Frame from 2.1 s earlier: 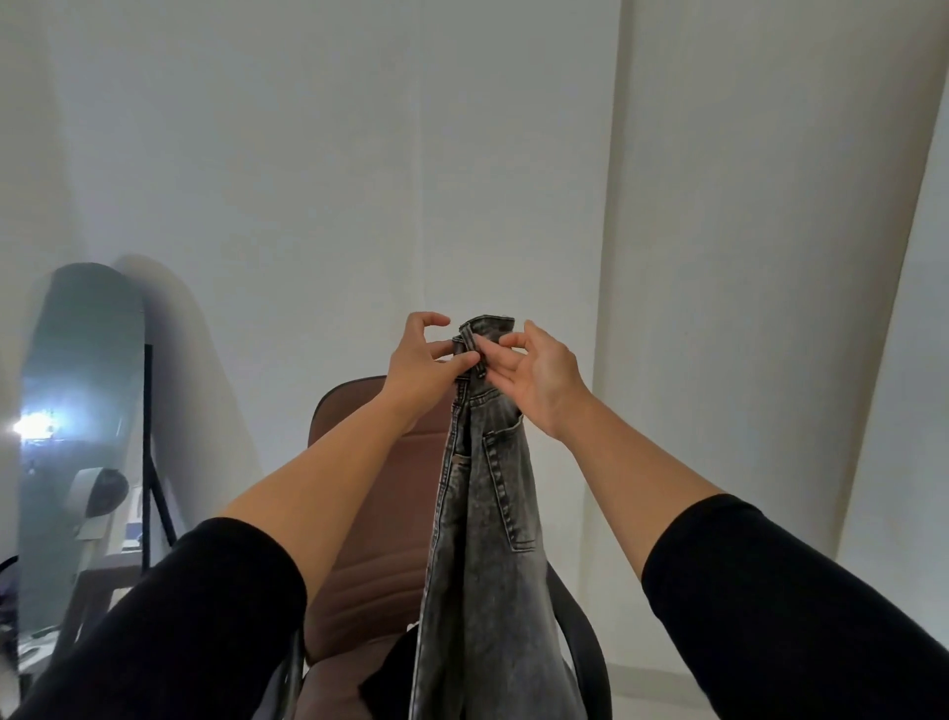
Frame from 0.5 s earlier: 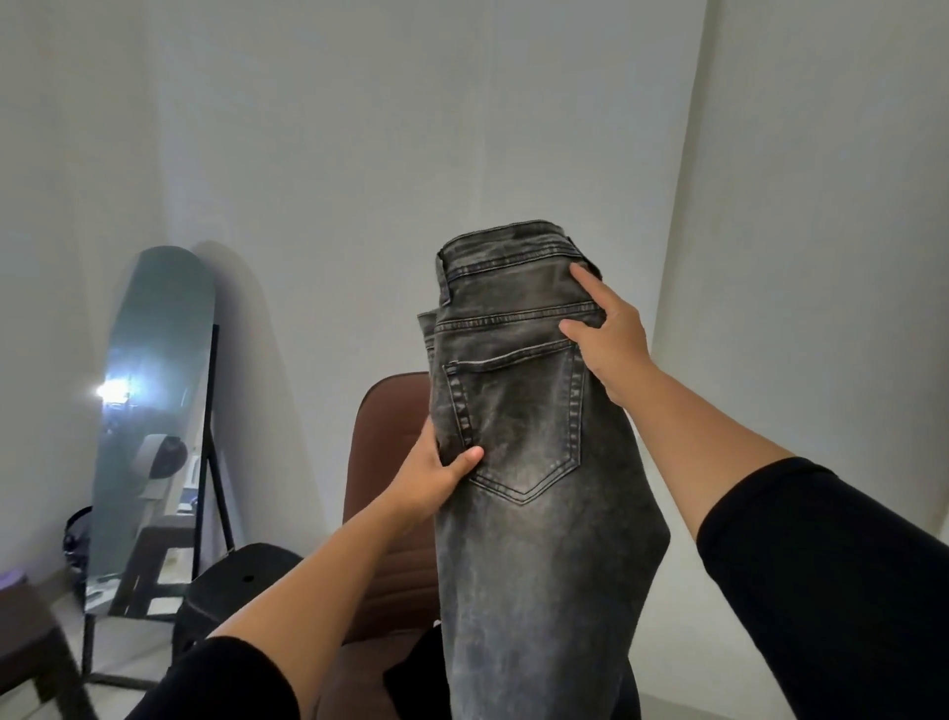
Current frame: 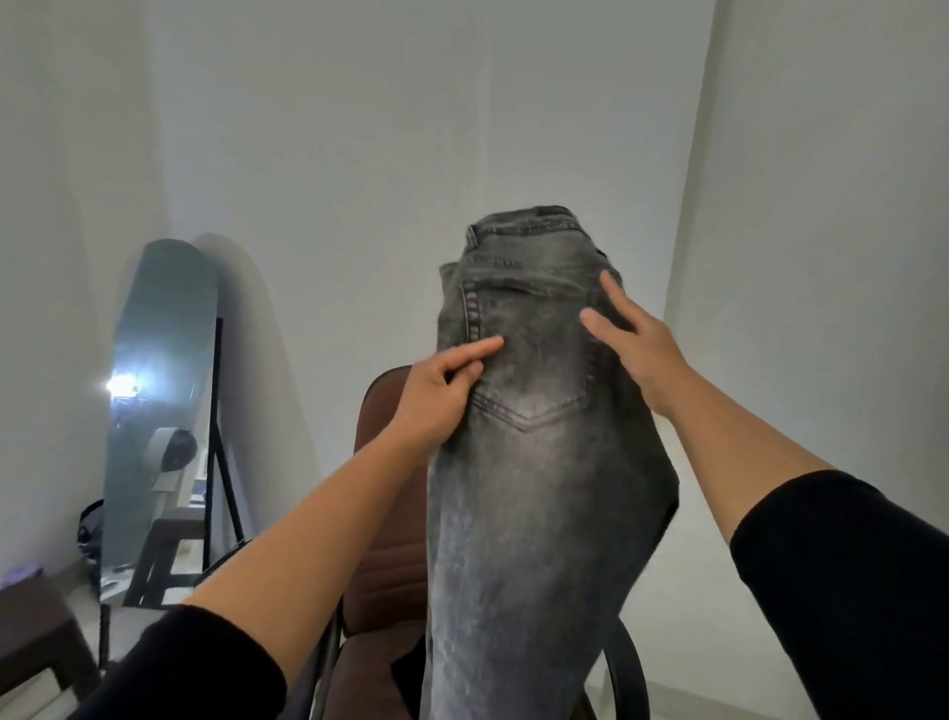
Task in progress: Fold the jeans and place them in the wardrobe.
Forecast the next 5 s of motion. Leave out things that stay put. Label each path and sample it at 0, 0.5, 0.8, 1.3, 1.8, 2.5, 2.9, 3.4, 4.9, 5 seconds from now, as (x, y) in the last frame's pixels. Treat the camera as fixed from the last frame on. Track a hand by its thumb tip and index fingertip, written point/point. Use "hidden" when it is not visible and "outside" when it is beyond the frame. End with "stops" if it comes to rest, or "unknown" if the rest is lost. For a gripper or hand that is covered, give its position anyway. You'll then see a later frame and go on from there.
gray jeans: (541, 475) (462, 463) (462, 469) (504, 511) (541, 547) (532, 557) (511, 565) (460, 588) (481, 636) (480, 659)
left hand: (479, 363)/(498, 332) (428, 270)/(445, 243) (387, 296)/(407, 273) (407, 360)/(418, 356) (508, 409)/(508, 369) (481, 430)/(463, 379) (492, 400)/(448, 358) (437, 434)/(421, 399) (454, 616)/(426, 588) (448, 668)/(419, 630)
right hand: (578, 312)/(599, 271) (577, 432)/(561, 397) (521, 466)/(527, 404) (534, 365)/(529, 322) (569, 407)/(575, 365) (534, 408)/(532, 385) (563, 403)/(559, 385) (519, 441)/(522, 401) (513, 672)/(523, 638) (506, 715)/(520, 686)

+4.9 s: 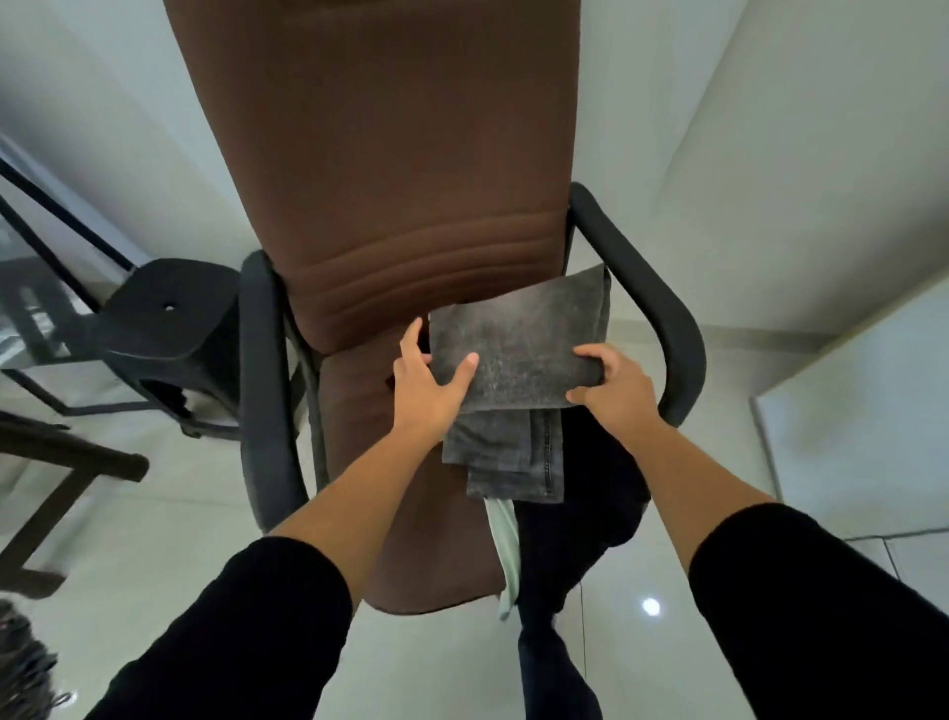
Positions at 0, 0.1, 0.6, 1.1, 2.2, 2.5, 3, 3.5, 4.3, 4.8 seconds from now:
gray jeans: (516, 364) (516, 385) (523, 394) (515, 404) (512, 406) (511, 394) (527, 296) (911, 292) hidden hidden
left hand: (474, 351)/(417, 315) (477, 410)/(421, 368) (519, 398)/(492, 339) (513, 424)/(488, 367) (501, 420)/(457, 373) (500, 406)/(453, 357) (514, 312)/(447, 246) (877, 317)/(813, 120) unknown
right hand: (565, 396)/(572, 352) (558, 438)/(568, 402) (542, 364)/(565, 326) (525, 408)/(545, 374) (524, 419)/(568, 373) (525, 406)/(565, 351) (557, 303)/(617, 223) outside unknown

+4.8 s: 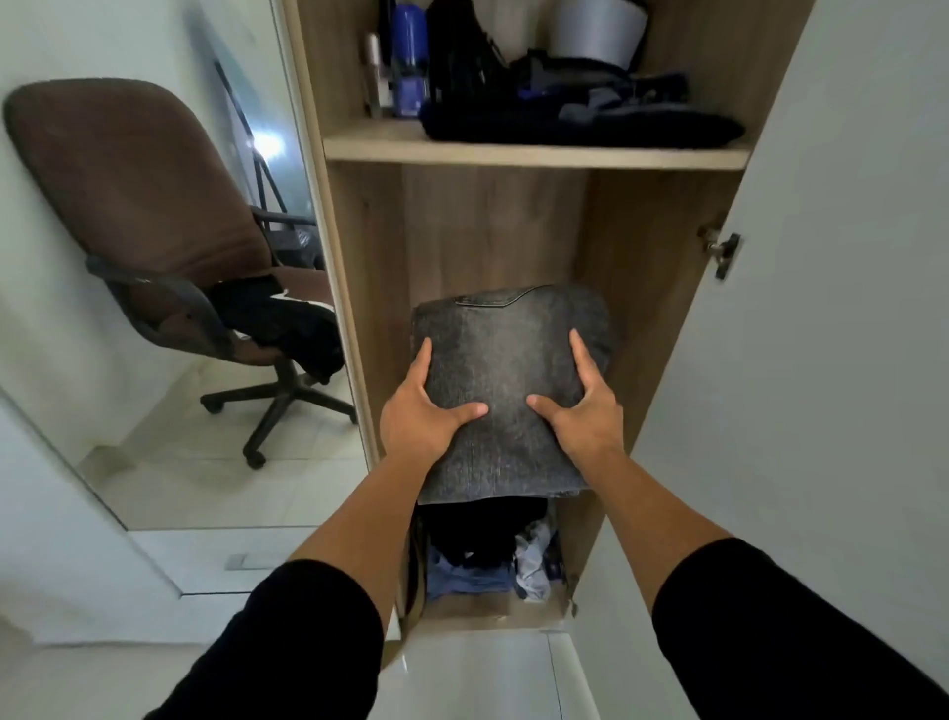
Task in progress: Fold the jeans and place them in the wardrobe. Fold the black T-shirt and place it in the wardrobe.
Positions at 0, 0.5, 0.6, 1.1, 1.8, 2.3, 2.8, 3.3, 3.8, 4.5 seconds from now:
gray jeans: (504, 393) (499, 403) (499, 404) (500, 366) (497, 347) (497, 345) (498, 339) (498, 339) (498, 339) hidden
left hand: (490, 399)/(424, 331) (488, 436)/(441, 382) (488, 429)/(443, 379) (491, 369)/(459, 335) (485, 350)/(465, 329) (481, 352)/(462, 338) (469, 442)/(469, 425) (366, 468)/(380, 447) outside unknown
right hand: (530, 391)/(576, 324) (515, 431)/(551, 386) (514, 425)/(548, 381) (512, 365)/(533, 338) (505, 355)/(518, 332) (508, 359)/(521, 339) (493, 448)/(510, 419) (482, 454)/(489, 431) (93, 572)/(112, 535) unknown

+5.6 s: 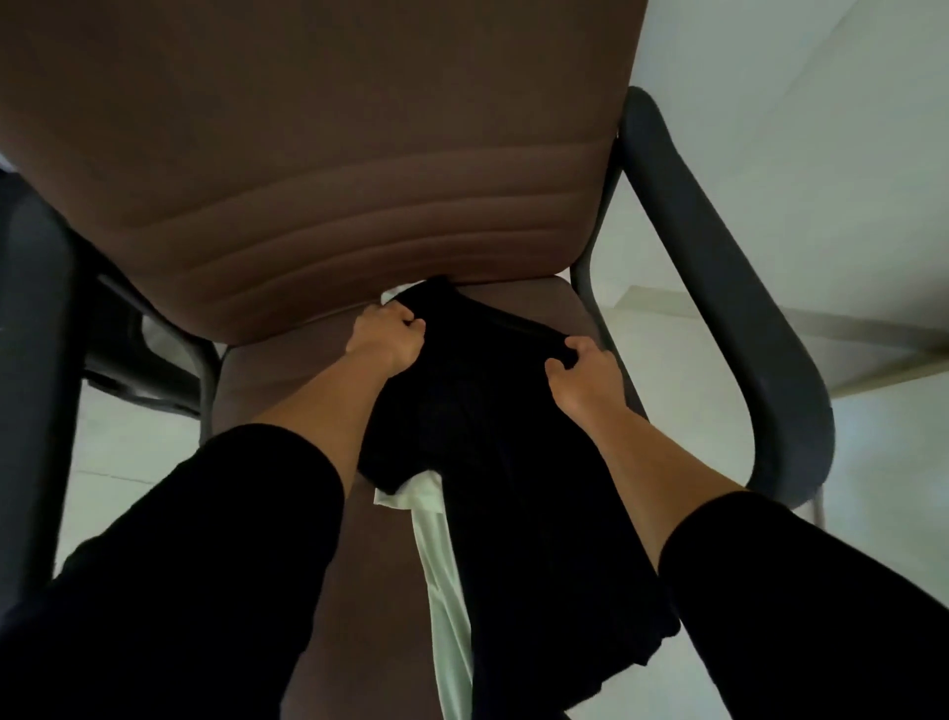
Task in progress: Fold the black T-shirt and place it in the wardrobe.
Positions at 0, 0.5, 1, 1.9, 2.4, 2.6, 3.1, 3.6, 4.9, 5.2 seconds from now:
black printed T-shirt: (519, 482) (510, 470) (528, 461) hidden hidden hidden hidden hidden hidden hidden
left hand: (420, 316)/(410, 316) (433, 312)/(409, 291) (409, 215)/(392, 177) unknown
right hand: (553, 354)/(568, 334) (555, 372)/(570, 355) (620, 277)/(618, 272) unknown

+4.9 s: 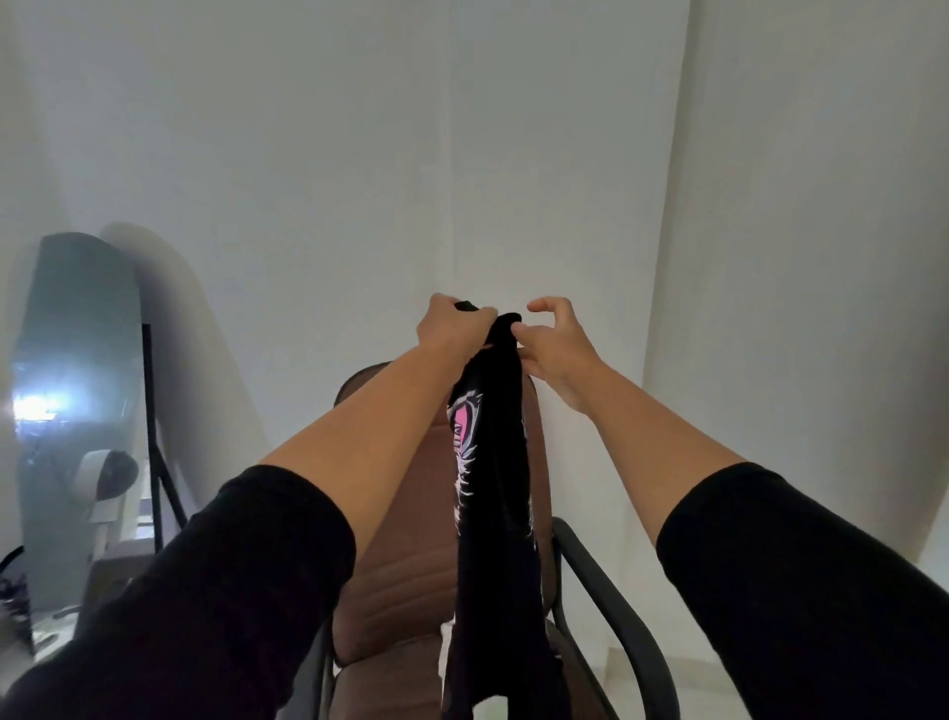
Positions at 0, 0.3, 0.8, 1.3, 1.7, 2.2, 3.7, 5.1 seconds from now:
black printed T-shirt: (497, 512) (478, 513) (513, 549) (500, 580) (505, 492) (523, 610) outside (501, 672)
left hand: (491, 309)/(463, 306) (499, 311)/(481, 296) (461, 372)/(467, 370) (460, 398)/(465, 394) (468, 361)/(472, 355) (480, 589)/(482, 576) outside (471, 617)/(458, 598)
right hand: (511, 331)/(524, 307) (506, 355)/(541, 292) (510, 377)/(517, 317) (539, 419)/(548, 376) (535, 390)/(538, 359) (549, 582)/(541, 533) outside (516, 617)/(520, 595)

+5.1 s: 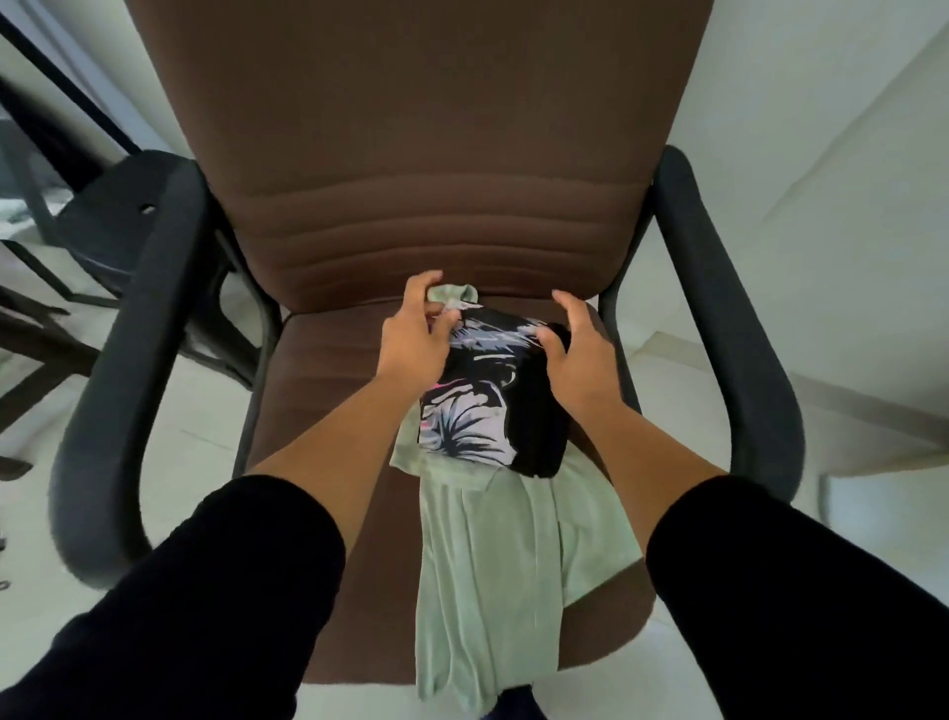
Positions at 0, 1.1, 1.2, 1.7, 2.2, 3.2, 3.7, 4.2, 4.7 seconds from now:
black printed T-shirt: (494, 393) (492, 374) (494, 378) (491, 384) (501, 321) hidden hidden hidden hidden
left hand: (455, 308)/(440, 271) (451, 333)/(441, 325) (462, 344)/(436, 305) (469, 358)/(465, 321) (470, 296)/(474, 244) unknown
right hand: (538, 322)/(557, 286) (531, 331)/(545, 320) (519, 335)/(549, 305) (507, 364)/(525, 324) (535, 294)/(600, 256) unknown

